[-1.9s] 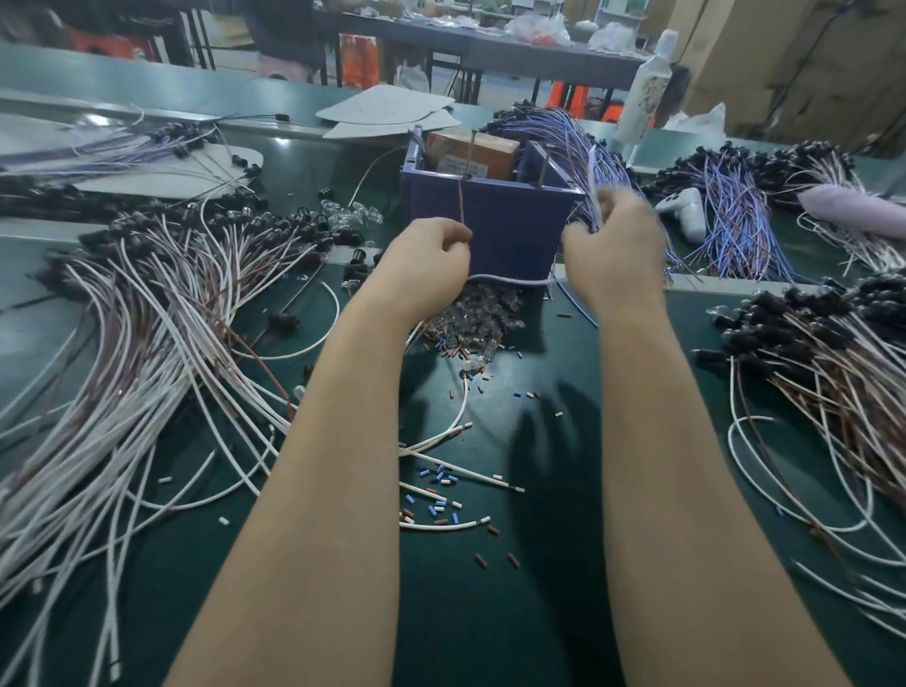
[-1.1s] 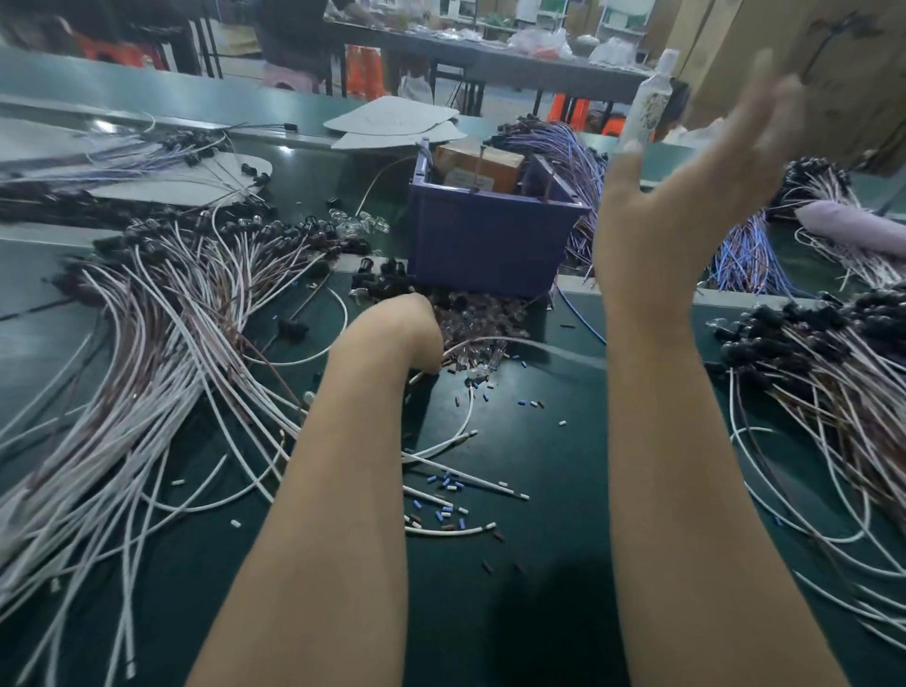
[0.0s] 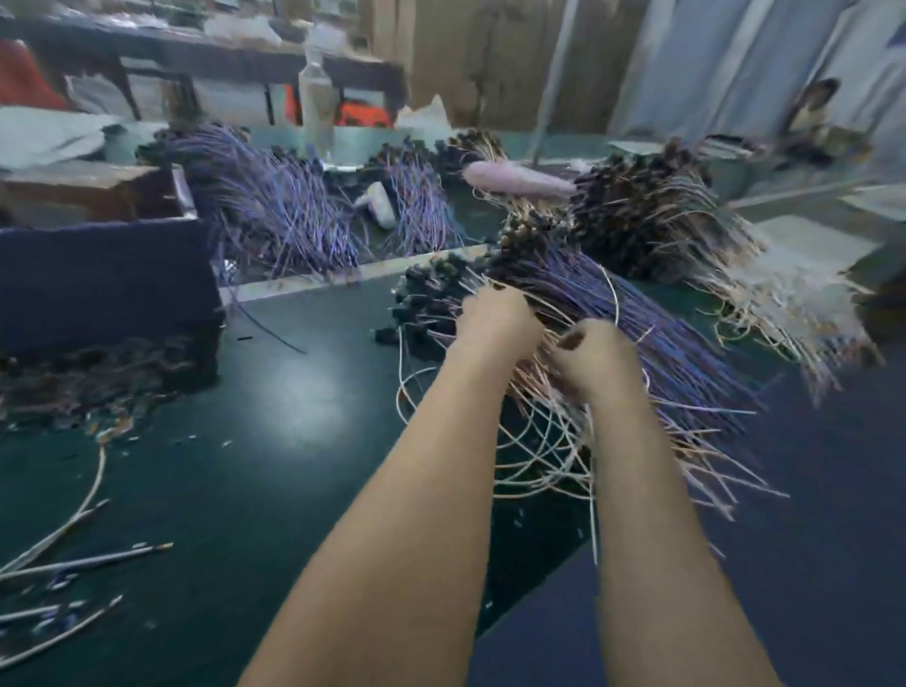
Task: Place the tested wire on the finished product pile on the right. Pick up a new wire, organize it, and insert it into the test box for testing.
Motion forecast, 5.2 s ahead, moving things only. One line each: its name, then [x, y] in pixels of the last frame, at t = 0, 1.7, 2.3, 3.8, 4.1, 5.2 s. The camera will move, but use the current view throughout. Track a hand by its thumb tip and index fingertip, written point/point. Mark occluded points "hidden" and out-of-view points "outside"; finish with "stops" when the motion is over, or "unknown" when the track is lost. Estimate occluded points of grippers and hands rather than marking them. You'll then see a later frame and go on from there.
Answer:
white and brown wire with black socket: hidden hidden outside [91, 262] [66, 227] [14, 175]
left hand: [521, 310]/[504, 313] outside outside [36, 286]/[61, 311] outside outside/[18, 270]
right hand: [554, 349]/[555, 348] outside [10, 334]/[5, 345] [108, 230]/[90, 256] [44, 283]/[35, 281] outside

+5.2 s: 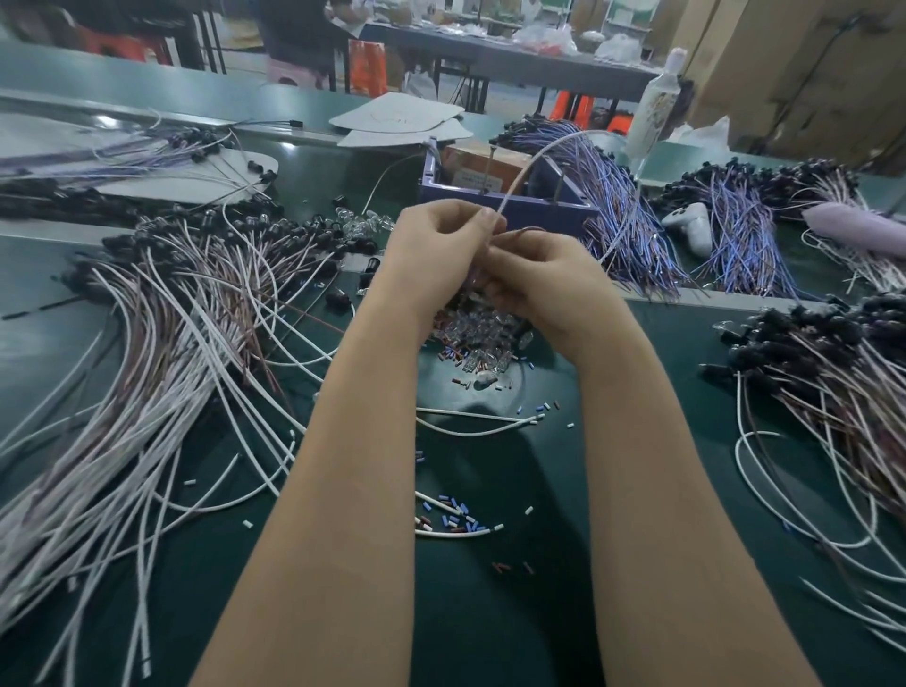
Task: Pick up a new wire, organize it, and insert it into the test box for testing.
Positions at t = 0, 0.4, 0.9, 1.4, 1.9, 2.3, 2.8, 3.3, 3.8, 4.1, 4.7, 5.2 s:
white and brown wire with black socket: [545, 149] [603, 175] [603, 176] [611, 173] [599, 169] [593, 197] [600, 189] [602, 192] [640, 205] [628, 193] [622, 190] [650, 207]
left hand: [489, 211]/[506, 225] [506, 238]/[516, 248] [503, 232]/[508, 244] [484, 229]/[486, 237] [506, 237]/[507, 240] [513, 241]/[508, 250] [504, 250]/[498, 261] [524, 252]/[521, 260] [491, 248]/[491, 258] [519, 244]/[530, 268] [533, 253]/[520, 278] [456, 284]/[451, 289]
right hand: [472, 251]/[471, 258] [508, 227]/[508, 230] [510, 222]/[505, 229] [527, 214]/[534, 219] [521, 220]/[516, 229] [522, 239]/[525, 251] [531, 233]/[527, 242] [537, 224]/[530, 235] [571, 222]/[569, 227] [558, 218]/[556, 226] [546, 222]/[541, 230] [575, 220]/[575, 226]

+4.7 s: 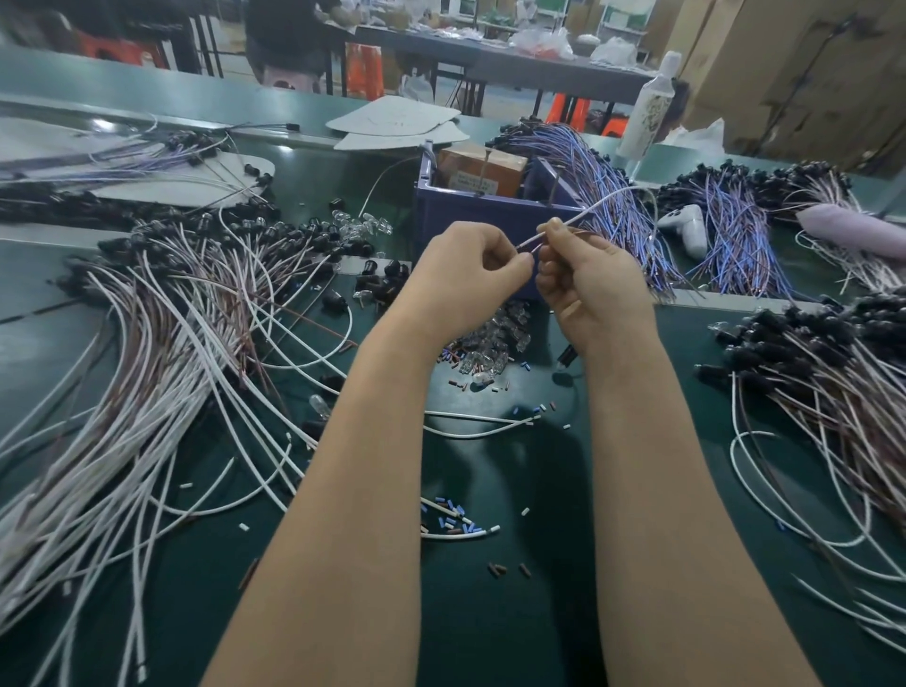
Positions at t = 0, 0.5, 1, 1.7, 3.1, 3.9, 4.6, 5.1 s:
white and brown wire with black socket: [616, 193] [644, 210] [583, 189] [518, 297] [509, 327] stops
left hand: [529, 255]/[516, 280] [453, 286]/[448, 291] [503, 192]/[537, 213] [467, 198]/[492, 210] [449, 251]/[453, 226] [473, 244]/[475, 209] [469, 241]/[472, 202] [469, 239]/[472, 202]
right hand: [542, 225]/[537, 232] [570, 222]/[570, 228] [498, 205]/[500, 208] [496, 237]/[485, 245] [561, 256]/[549, 222] stops

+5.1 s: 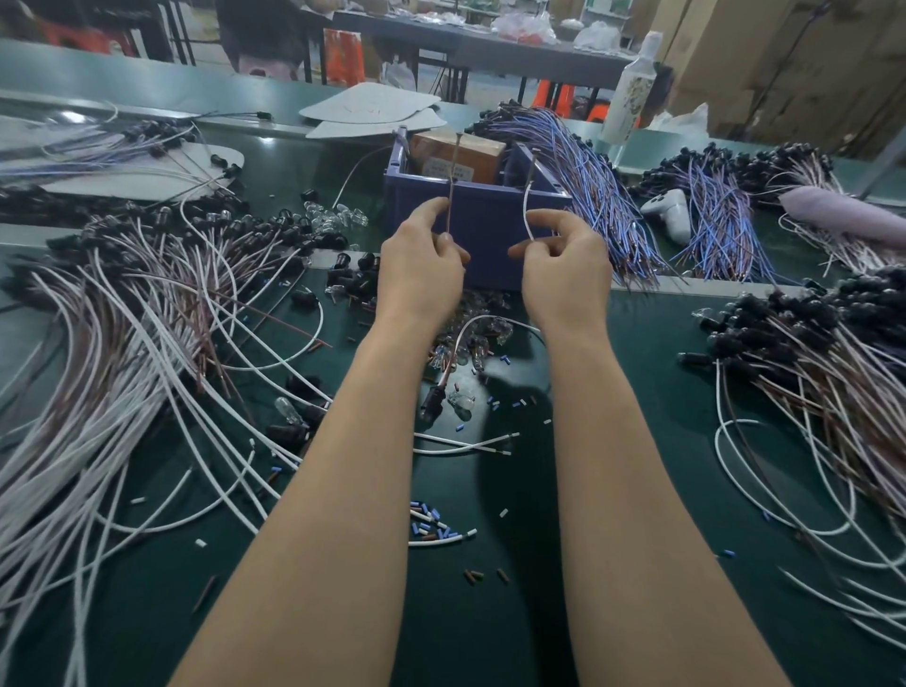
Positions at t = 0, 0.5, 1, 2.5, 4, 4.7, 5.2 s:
left hand: [442, 229]/[444, 190] [437, 228]/[442, 190] [447, 230]/[452, 188] [438, 231]/[436, 207] [466, 264]/[491, 265] stops
right hand: [540, 250]/[524, 214] [543, 247]/[525, 213] [542, 244]/[524, 212] [516, 200]/[531, 180] [514, 211]/[508, 220] [513, 216]/[510, 218] [539, 223]/[524, 230]

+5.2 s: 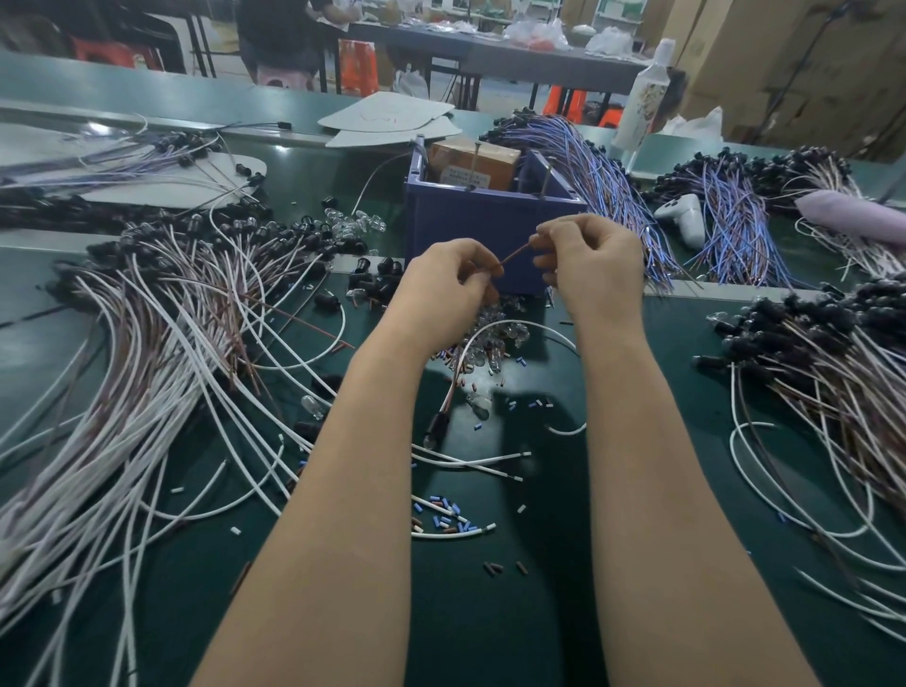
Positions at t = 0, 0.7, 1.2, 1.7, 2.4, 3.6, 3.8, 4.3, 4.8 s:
white and brown wire with black socket: [495, 322] [399, 261] [419, 152] [353, 203] [268, 224] [341, 251] [346, 252] [362, 246] [363, 260]
small clear bulb: hidden hidden hidden hidden [537, 244] [479, 243] [511, 196] [464, 218] [464, 231]
left hand: [477, 269]/[501, 274] [394, 227]/[401, 236] [459, 149]/[491, 177] [455, 204]/[466, 249] [372, 226]/[373, 238] [413, 221]/[434, 220] [415, 228]/[434, 220] [446, 224]/[460, 218] [453, 232]/[458, 231]
right hand: [553, 227]/[538, 234] [433, 322]/[421, 324] [476, 179]/[478, 175] [459, 219]/[469, 230] [536, 222]/[540, 241] [479, 242]/[468, 237] [513, 200]/[495, 187] [447, 212]/[455, 215] [452, 222]/[458, 232]

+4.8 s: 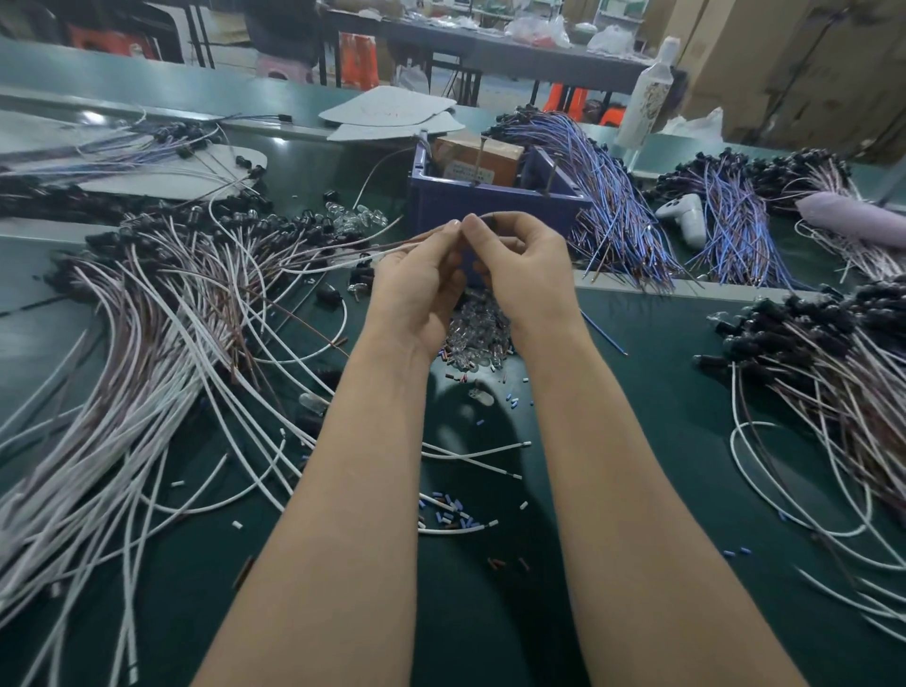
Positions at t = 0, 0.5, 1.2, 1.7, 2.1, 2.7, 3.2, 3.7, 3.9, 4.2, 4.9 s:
white and brown wire with black socket: [371, 255] [383, 269] [376, 269] [375, 272] [370, 268] [372, 252] [370, 246] [373, 260] [373, 250] [407, 235] [549, 242]
small clear bulb: [473, 227] [494, 227] [461, 217] [465, 222] [462, 231] [482, 243] [482, 228] [485, 249] hidden hidden hidden
left hand: [461, 228]/[466, 227] [460, 222]/[492, 230] [443, 225]/[468, 229] [439, 234]/[457, 236] [437, 231]/[454, 233] [457, 237]/[460, 236] [454, 227]/[470, 228] [461, 243]/[472, 246] [461, 242]/[479, 250] [382, 208]/[419, 210] [564, 271]/[565, 325]
right hand: [461, 218]/[467, 228] [461, 217]/[468, 218] [462, 206]/[453, 206] [470, 219]/[464, 211] [469, 224]/[464, 220] [483, 237]/[481, 242] [482, 218]/[480, 222] [482, 235]/[479, 250] [472, 249]/[474, 258] [511, 311]/[512, 333] [545, 191]/[515, 203]

